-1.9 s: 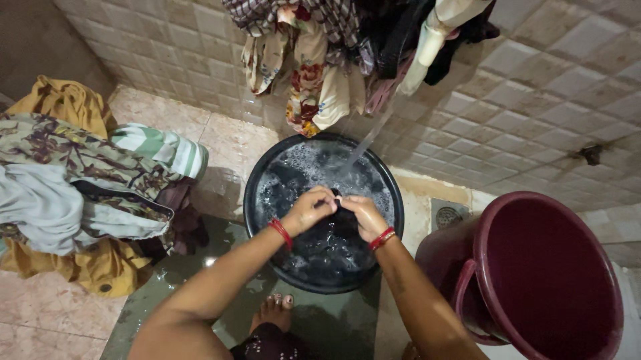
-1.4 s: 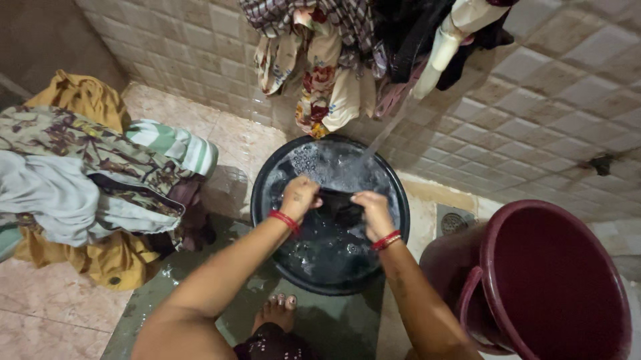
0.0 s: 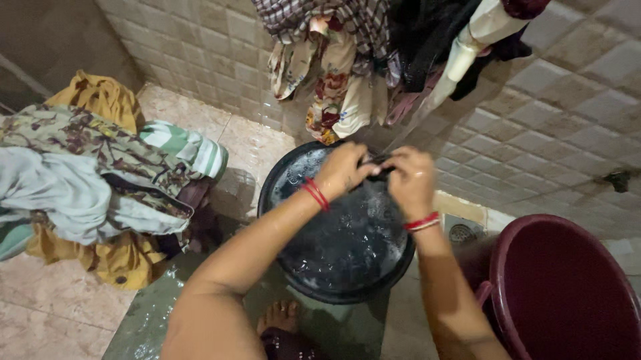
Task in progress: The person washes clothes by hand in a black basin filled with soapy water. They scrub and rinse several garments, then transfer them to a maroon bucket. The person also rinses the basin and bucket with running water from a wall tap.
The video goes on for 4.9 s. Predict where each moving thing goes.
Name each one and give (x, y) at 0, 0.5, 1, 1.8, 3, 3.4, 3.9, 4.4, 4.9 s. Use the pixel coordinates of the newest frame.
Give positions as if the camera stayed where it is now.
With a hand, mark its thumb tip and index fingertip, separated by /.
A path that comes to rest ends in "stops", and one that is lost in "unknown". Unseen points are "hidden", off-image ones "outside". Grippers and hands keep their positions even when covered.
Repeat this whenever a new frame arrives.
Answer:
small black cloth: (376, 168) (355, 186) (394, 152) (389, 156) (374, 155) (411, 133) (379, 151) (406, 157) outside
left hand: (372, 174)/(360, 165) (351, 179)/(343, 177) (390, 131)/(380, 130) (401, 132)/(398, 114) (353, 129)/(374, 136) (417, 138)/(403, 130) (367, 139)/(362, 133) (346, 158)/(345, 156) (342, 197)/(343, 201)
right hand: (395, 173)/(388, 170) (367, 180)/(364, 182) (416, 135)/(407, 129) (417, 130)/(418, 137) (389, 154)/(388, 136) (414, 130)/(399, 123) (391, 154)/(388, 135) (426, 154)/(425, 138) outside

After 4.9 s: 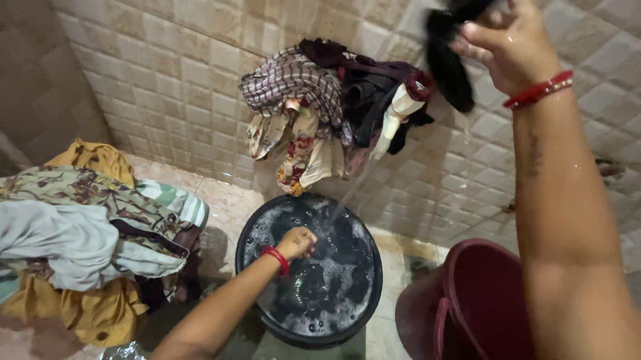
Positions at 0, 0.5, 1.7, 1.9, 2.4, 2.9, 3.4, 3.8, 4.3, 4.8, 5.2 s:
black basin: (309, 269) (309, 269) (309, 269) (309, 269) (309, 269) (309, 269) (309, 269) (309, 269) (324, 278) (310, 278) (366, 272)
maroon bucket: (471, 305) (480, 265) (532, 302) (532, 297) (542, 296) (558, 323) (546, 325) (521, 292) (539, 303) (549, 291) (514, 322)
left hand: (314, 237)/(316, 240) (272, 231)/(269, 231) (315, 248)/(326, 252) (370, 248)/(388, 257) (324, 269)/(331, 267) (418, 292)/(420, 294) (427, 282)/(447, 287) (301, 281)/(270, 278) (304, 274)/(286, 280) (327, 240)/(317, 244) (404, 288)/(400, 289)
right hand: (474, 33)/(482, 5) (504, 337)/(487, 303) (508, 313)/(504, 313) (499, 305)/(495, 302) (508, 261)/(510, 249) (535, 272)/(541, 275) (626, 328)/(622, 334) (607, 328)/(599, 327) (608, 298)/(598, 303) (592, 285)/(583, 289) (489, 277)/(484, 274)

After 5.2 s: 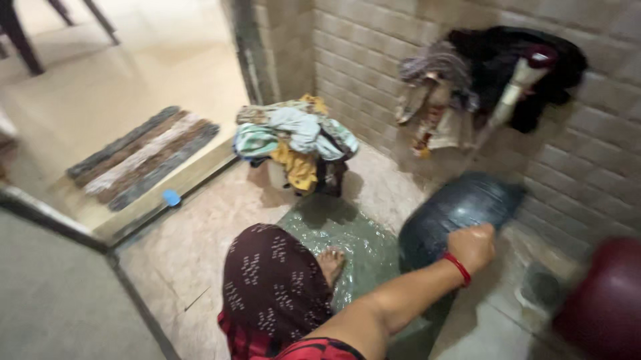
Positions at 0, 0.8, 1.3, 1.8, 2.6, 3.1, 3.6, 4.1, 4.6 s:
black basin: (459, 222) (426, 236) (421, 239) stops
maroon bucket: (603, 305) (529, 235) (452, 206) (468, 218) (468, 214) (477, 228) (478, 221) (475, 230) (454, 230)
left hand: (488, 239)/(484, 239) (382, 211)/(379, 209) (352, 193)/(352, 203) (414, 193)/(405, 183) (424, 173)/(416, 168) (438, 176)/(429, 172) (425, 189)/(417, 176) (411, 177)/(410, 187) (421, 162)/(416, 168)
right hand: (602, 274)/(600, 274) (543, 236)/(545, 222) (499, 245)/(487, 234) (532, 236)/(529, 224) (525, 216)/(541, 199) (456, 172)/(469, 161) (443, 173)/(446, 152) (460, 167)/(473, 158) (443, 170)/(455, 156)

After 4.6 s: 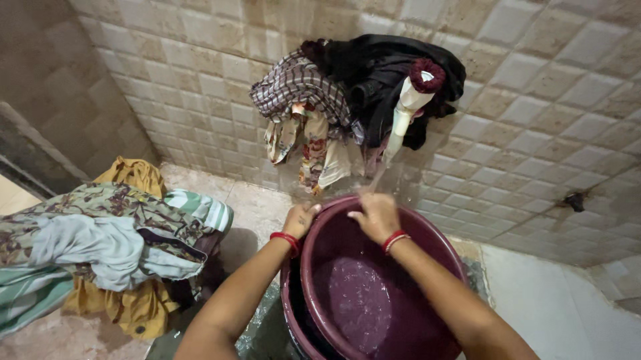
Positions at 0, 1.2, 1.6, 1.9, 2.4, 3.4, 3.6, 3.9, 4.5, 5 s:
maroon bucket: (376, 282) (366, 260) (370, 257) (377, 253) (382, 265) (382, 262) (382, 265) (384, 272) (383, 259) (378, 236)
left hand: (318, 205)/(314, 211) (318, 217)/(312, 209) (333, 215)/(323, 190) (347, 216)/(334, 194) (372, 227)/(360, 204) (370, 212)/(363, 194) (371, 212)/(364, 188) (371, 218)/(368, 186) (380, 191)/(369, 181) (313, 224)/(316, 213)
right hand: (345, 220)/(352, 199) (366, 184)/(384, 181) (394, 176)/(387, 177) (375, 197)/(370, 203) (368, 284)/(371, 284) (364, 282)/(362, 278) (373, 292)/(369, 288) (379, 256)/(382, 256) (341, 255)/(334, 228) (376, 152)/(369, 156)

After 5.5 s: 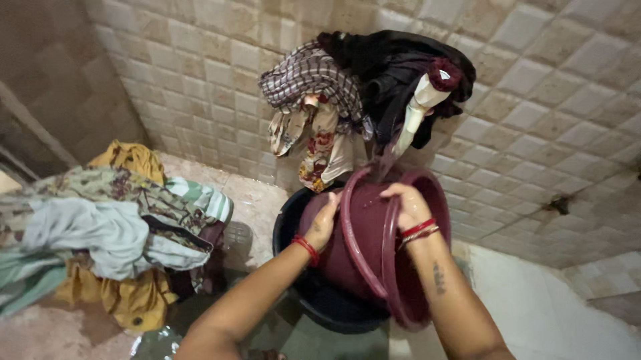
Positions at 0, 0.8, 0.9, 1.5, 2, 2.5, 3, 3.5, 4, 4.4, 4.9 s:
maroon bucket: (379, 245) (387, 258) (389, 259) (458, 285) (401, 257) (375, 245) (381, 237) (388, 249) (367, 238) (363, 233) (363, 233)
left hand: (331, 200)/(342, 191) (298, 225)/(314, 227) (297, 233)/(323, 242) (361, 220)/(365, 219) (306, 227)/(314, 234) (284, 202)/(299, 206) (322, 214)/(314, 204) (335, 236)/(321, 211) (315, 245)/(296, 219) (360, 196)/(364, 189) (362, 194)/(360, 197)
right hand: (384, 190)/(375, 187) (437, 218)/(440, 217) (465, 233)/(465, 229) (560, 301)/(537, 273) (445, 238)/(444, 225) (421, 295)/(396, 275) (399, 175)/(386, 176) (330, 192)/(327, 189) (392, 163)/(383, 159) (346, 185)/(338, 188) (342, 222)/(334, 204)

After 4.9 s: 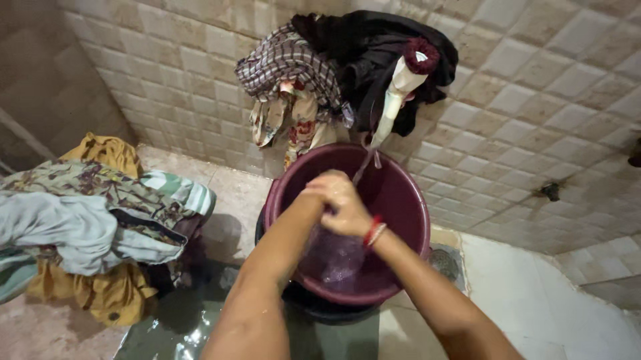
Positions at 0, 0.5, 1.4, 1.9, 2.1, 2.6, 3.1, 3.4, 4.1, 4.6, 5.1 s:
black basin: (322, 275) (322, 275) (322, 275) (322, 275) (322, 275) (322, 275) (322, 275) (322, 275) (354, 279) (371, 298) hidden
maroon bucket: (348, 225) (348, 225) (349, 225) (420, 252) (444, 245) (538, 241) (453, 237) (423, 291) hidden outside outside
left hand: (351, 182)/(350, 185) (441, 274)/(452, 264) (251, 211)/(249, 206) (302, 229)/(322, 240) (327, 205)/(351, 216) (567, 180)/(532, 143) (586, 214)/(558, 165) outside/(342, 306) unknown
right hand: (324, 211)/(316, 192) (365, 152)/(365, 160) (359, 247)/(368, 239) (525, 265)/(507, 256) (551, 274)/(526, 267) (598, 270)/(592, 260) (491, 341)/(506, 304) (487, 254)/(483, 246) (389, 276)/(398, 271) (405, 276)/(421, 266) unknown

